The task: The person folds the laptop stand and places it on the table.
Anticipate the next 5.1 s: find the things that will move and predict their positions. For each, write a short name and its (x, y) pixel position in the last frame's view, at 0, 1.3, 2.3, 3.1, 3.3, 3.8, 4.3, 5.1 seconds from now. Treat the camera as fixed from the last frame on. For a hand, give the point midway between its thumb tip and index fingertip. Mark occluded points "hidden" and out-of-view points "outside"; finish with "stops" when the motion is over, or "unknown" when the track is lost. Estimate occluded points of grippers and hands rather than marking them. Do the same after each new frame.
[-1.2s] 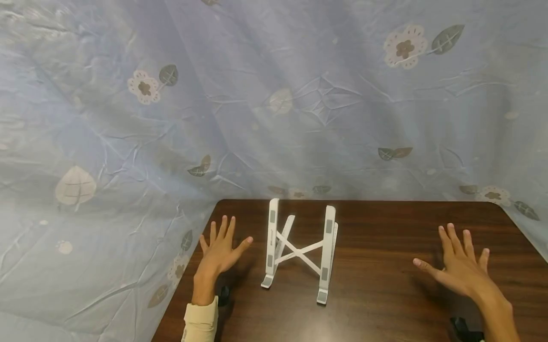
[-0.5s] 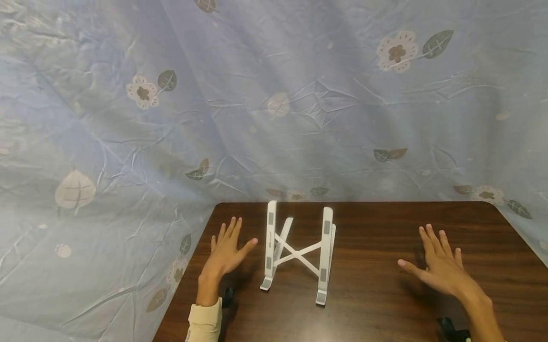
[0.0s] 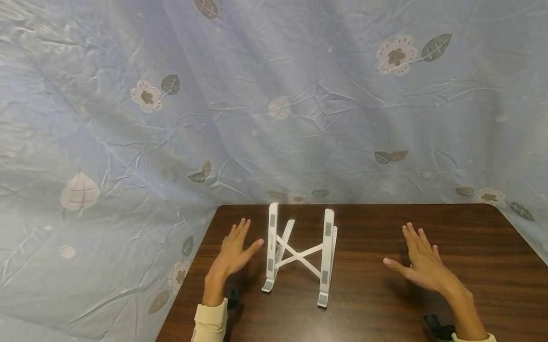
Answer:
white folding laptop stand: (299, 256) (299, 256) (299, 256) (298, 256) (298, 255) (302, 256) (305, 256) (318, 253)
left hand: (248, 226) (255, 228) (261, 230) (263, 236) (263, 237) (266, 239) (268, 238) (280, 238)
right hand: (381, 239) (343, 239) (321, 243) (316, 248) (316, 249) (320, 248) (323, 247) (336, 243)

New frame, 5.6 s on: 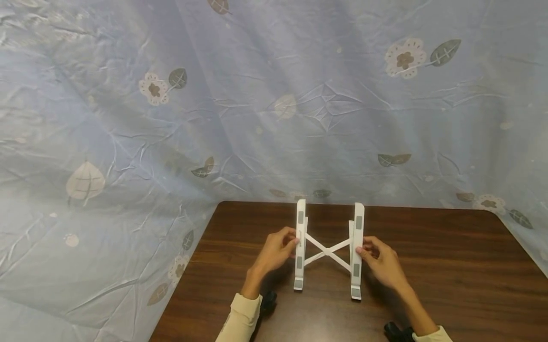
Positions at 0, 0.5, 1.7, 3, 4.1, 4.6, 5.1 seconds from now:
left hand: (290, 235) (296, 235) (298, 237) stops

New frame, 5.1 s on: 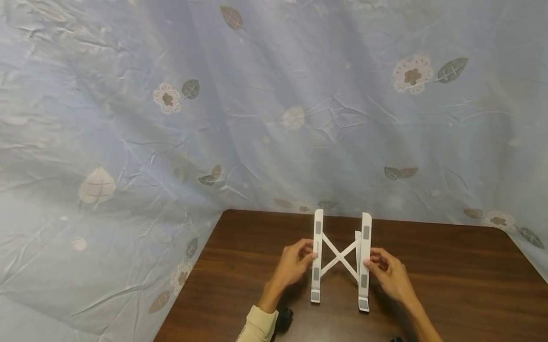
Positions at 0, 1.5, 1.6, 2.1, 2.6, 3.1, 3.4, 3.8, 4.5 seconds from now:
left hand: (306, 247) (310, 247) (311, 247) (315, 247) (317, 248) (319, 248) stops
right hand: (352, 252) (347, 252) (347, 251) (343, 251) (340, 252) (338, 251) (333, 252) stops

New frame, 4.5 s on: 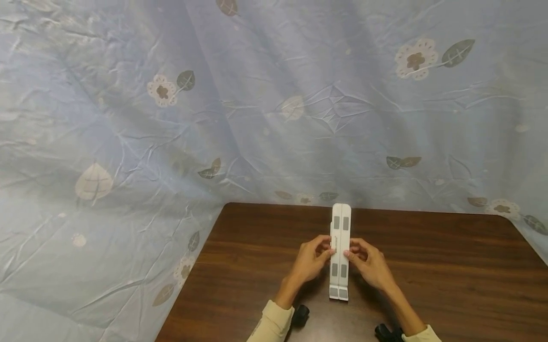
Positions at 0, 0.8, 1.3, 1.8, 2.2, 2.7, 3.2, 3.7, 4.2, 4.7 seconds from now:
white folding laptop stand: (340, 251) (339, 250) (339, 249) (337, 248) (334, 248) (329, 248) (328, 249) stops
left hand: (323, 242) (322, 209) (333, 208) (331, 207) (325, 206) (317, 206) (312, 207) (306, 209) (302, 210) (299, 212)
right hand: (333, 244) (334, 269) (315, 285) (315, 284) (316, 288) (321, 289) (324, 288) (326, 288) (330, 285) (333, 282)

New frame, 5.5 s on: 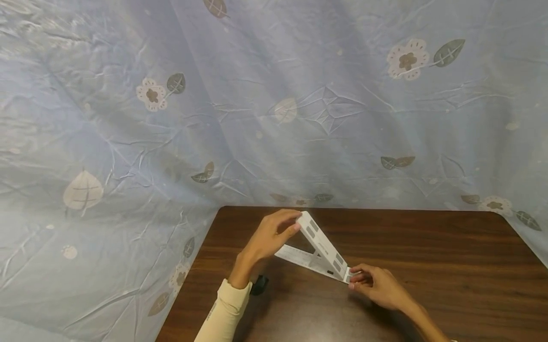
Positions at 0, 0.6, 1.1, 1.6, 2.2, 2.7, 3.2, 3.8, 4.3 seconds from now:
left hand: (291, 218) (290, 222) (291, 226) (292, 230) (291, 233) (290, 232) (288, 226) (279, 249) (280, 261)
right hand: (337, 275) (340, 268) (343, 258) (343, 252) (338, 246) stops

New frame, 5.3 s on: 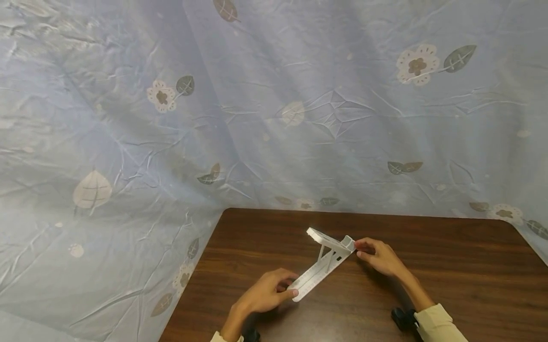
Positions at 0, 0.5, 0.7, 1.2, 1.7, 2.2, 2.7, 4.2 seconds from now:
left hand: (289, 279) (293, 287) (294, 288) (298, 296) (301, 300) (307, 304) (313, 306) (307, 284)
right hand: (344, 245) (340, 242) (339, 242) (337, 242) (332, 240) (331, 240) (328, 240) (340, 249)

